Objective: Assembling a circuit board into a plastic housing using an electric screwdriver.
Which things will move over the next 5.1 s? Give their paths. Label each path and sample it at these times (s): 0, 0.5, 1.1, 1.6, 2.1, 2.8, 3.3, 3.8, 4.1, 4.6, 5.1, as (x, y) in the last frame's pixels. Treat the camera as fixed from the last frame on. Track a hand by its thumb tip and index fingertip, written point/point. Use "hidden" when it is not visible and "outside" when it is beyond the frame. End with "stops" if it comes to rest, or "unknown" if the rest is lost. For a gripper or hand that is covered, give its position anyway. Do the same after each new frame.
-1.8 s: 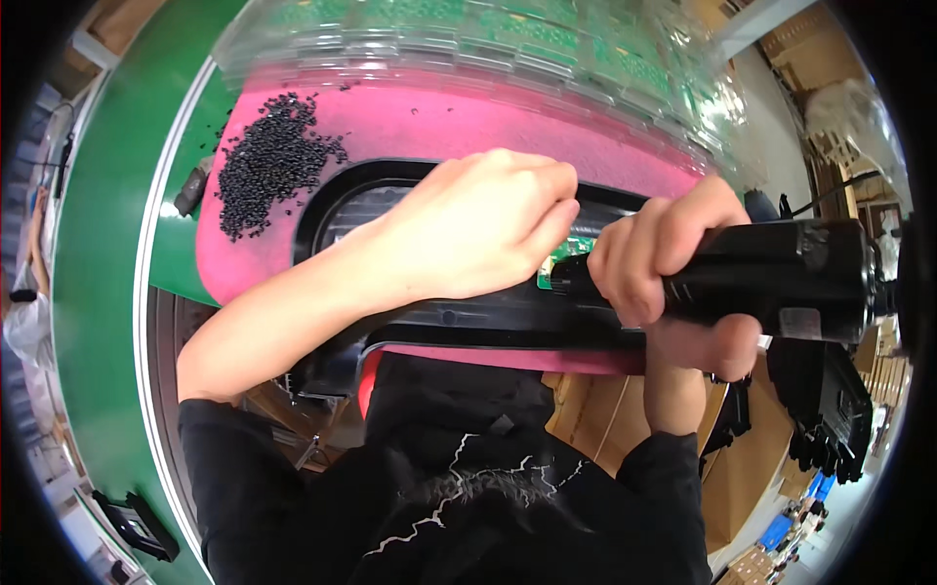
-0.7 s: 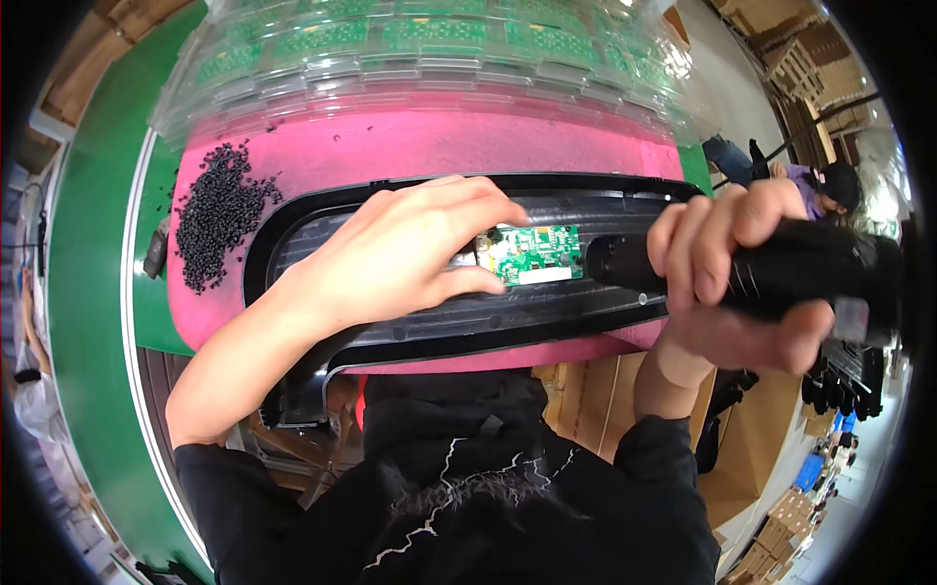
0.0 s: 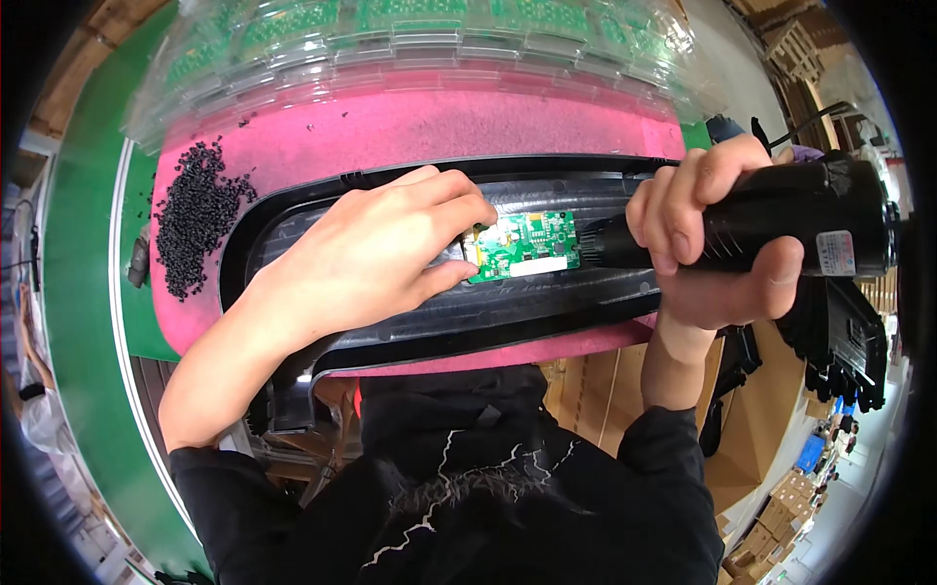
black electric screwdriver: (739, 222) (647, 125) (625, 118) (604, 111) stops
black plastic housing with circuit board: (471, 268) (486, 263) (391, 72) (56, 322) (69, 368) stops
black plastic housing: hidden hidden (852, 339) (837, 315) (866, 287) (495, 258) (497, 286) (485, 296) (482, 282) (463, 269) (463, 269)
green circuit board: hidden hidden hidden hidden hidden hidden hidden outside outside (460, 146) (504, 235)
left hand: (456, 263)/(478, 218) (325, 202)/(321, 159) (104, 362)/(83, 331) (71, 387)/(74, 370) (68, 347)/(59, 322) (357, 183)/(330, 163) (348, 210)/(325, 196) (352, 215)/(343, 196) (321, 215)/(312, 170) (398, 180)/(437, 109) (436, 276)/(465, 193)
right hand: (809, 250)/(699, 174) (749, 93)/(714, 86) unknown

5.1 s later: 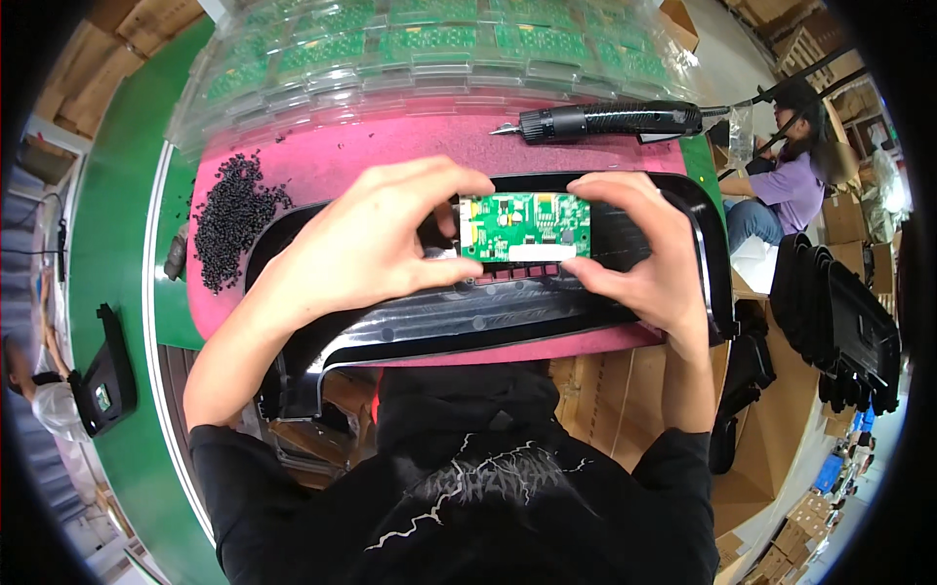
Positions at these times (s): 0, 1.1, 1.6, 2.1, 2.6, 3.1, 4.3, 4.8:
black electric screwdriver: (608, 120) (608, 120) (633, 130) (603, 67) (658, 194) (679, 257) (672, 291) (701, 218)
green circuit board: (524, 228) (508, 255) (497, 264) stops
left hand: (464, 265)/(488, 189) (440, 272)/(451, 209) (293, 188)/(291, 172) (291, 173)/(294, 160) (428, 220)/(436, 201) (441, 225)/(450, 212) (446, 258)/(442, 237) (450, 282)/(443, 260)
right hand: (578, 257)/(587, 191) (576, 278)/(574, 193) (687, 115)/(686, 97) (595, 5)/(573, 3) (874, 193)/(760, 73) unknown

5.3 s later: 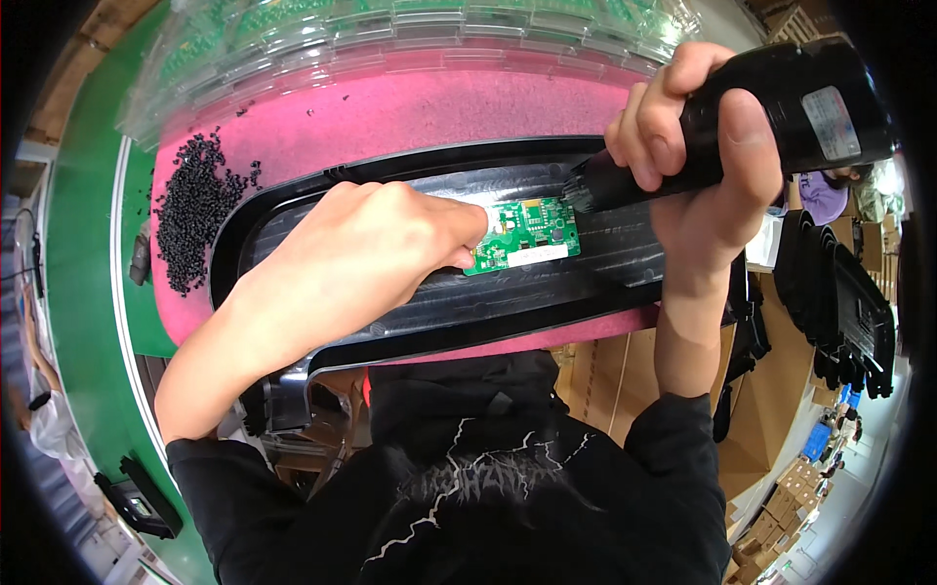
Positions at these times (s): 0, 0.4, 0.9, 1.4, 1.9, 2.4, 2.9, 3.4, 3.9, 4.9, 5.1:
black electric screwdriver: (725, 132) (739, 245) (726, 293) (683, 212) (639, 160) (680, 324) (684, 375) (674, 393) (620, 368) (747, 346) (750, 295)
left hand: (456, 257)/(449, 239) (487, 260)/(476, 230) (478, 243)/(501, 220) (430, 175)/(438, 160) (434, 200)/(418, 185) (458, 252)/(453, 226) (459, 263)/(459, 242) (453, 267)/(458, 238) (436, 220)/(457, 186) (442, 287)/(482, 214) (427, 262)/(457, 207)

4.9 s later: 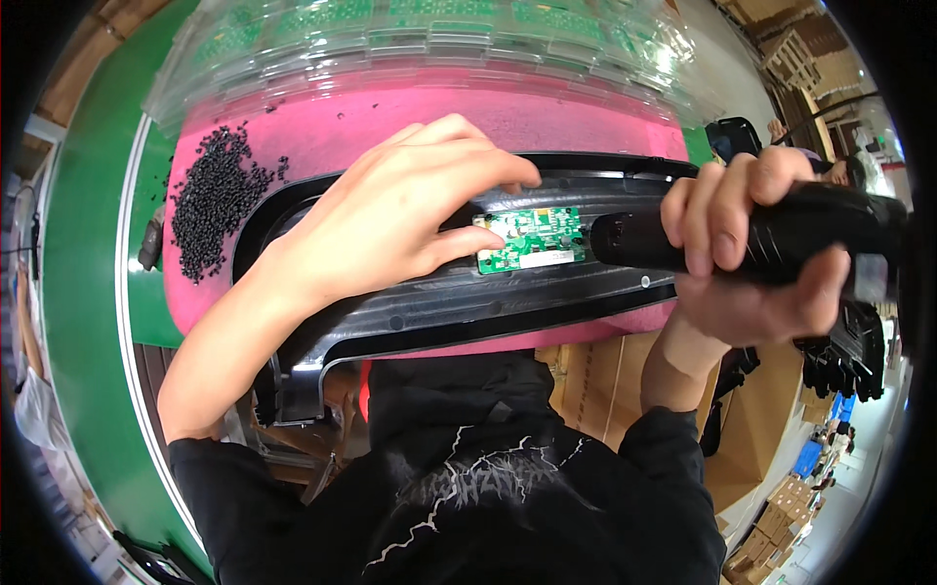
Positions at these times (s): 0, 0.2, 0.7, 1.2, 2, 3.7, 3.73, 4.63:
black electric screwdriver: (747, 237) (745, 210) (725, 169) (615, 82) (612, 96) stops
black plastic housing: (483, 263) (483, 263) (483, 263) (467, 276) (61, 289) (31, 307) stops
black plastic housing: hidden hidden hidden (872, 313) (831, 292) (489, 246) (487, 243) (487, 266)
green circuit board: (530, 240) (530, 240) (530, 240) (516, 258) (41, 275) (30, 319) stops
left hand: (492, 243)/(521, 177) (477, 226)/(499, 176) (450, 167)/(466, 115) (322, 237)/(299, 220) (82, 404)/(76, 388) (366, 168)/(342, 154) (368, 165)/(344, 150) (372, 178)/(352, 159)
right hand: (850, 287)/(763, 180) (815, 219)/(724, 164) (775, 174)/(672, 127) (744, 102)/(712, 81) (829, 321)/(833, 297) outside outside outside

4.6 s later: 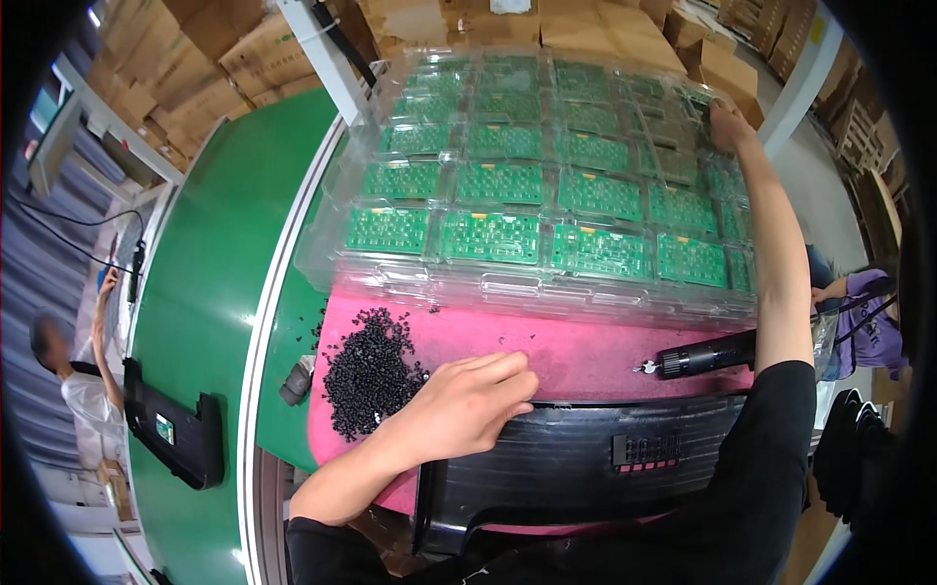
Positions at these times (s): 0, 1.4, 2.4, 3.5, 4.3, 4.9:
black electric screwdriver: (720, 352) (720, 352) (720, 352) (715, 296) (723, 409) (739, 481)
green circuit board: (703, 110) (688, 460) (640, 457) (623, 455) stops
left hand: (526, 409)/(515, 397) (627, 446)/(669, 389) (586, 471)/(619, 429) (595, 442)/(594, 426) (590, 424)/(588, 408) (602, 434)/(603, 424)
right hand: (736, 130)/(730, 110) (710, 450)/(750, 414) (666, 467)/(682, 427) (743, 306)/(780, 262) (821, 388)/(788, 367) (830, 502)/(823, 455)

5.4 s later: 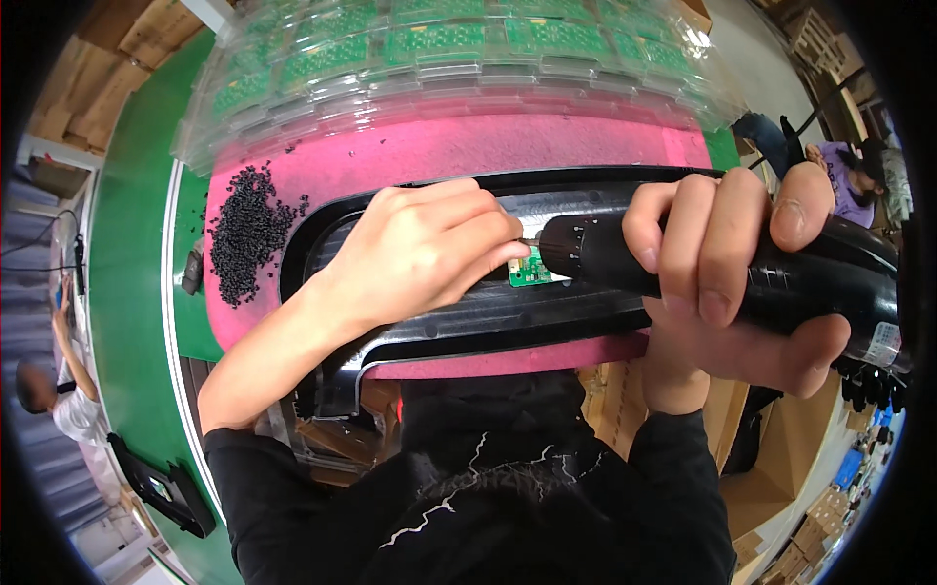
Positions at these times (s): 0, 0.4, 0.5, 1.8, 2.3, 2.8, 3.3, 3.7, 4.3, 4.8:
black electric screwdriver: (725, 266) (735, 201) (730, 194) (705, 286) (669, 251) (549, 204) (677, 276) (669, 276) (686, 287) (603, 198)
left hand: (512, 249)/(503, 235) (503, 264)/(478, 255) (505, 282)/(498, 265) (515, 253)/(520, 234) (511, 236)/(516, 212) (502, 207)/(495, 189) (514, 253)/(511, 228) (511, 264)/(516, 255) (516, 271)/(520, 261) (503, 256)/(491, 244)
right hand: (837, 388)/(808, 226) (784, 196)/(721, 137) (774, 180)/(715, 136) (861, 464)/(875, 280) (865, 346)/(783, 157) (732, 199)/(629, 134) (872, 350)/(833, 236) (853, 400)/(827, 252) (851, 416)/(834, 282) (774, 192)/(668, 130)

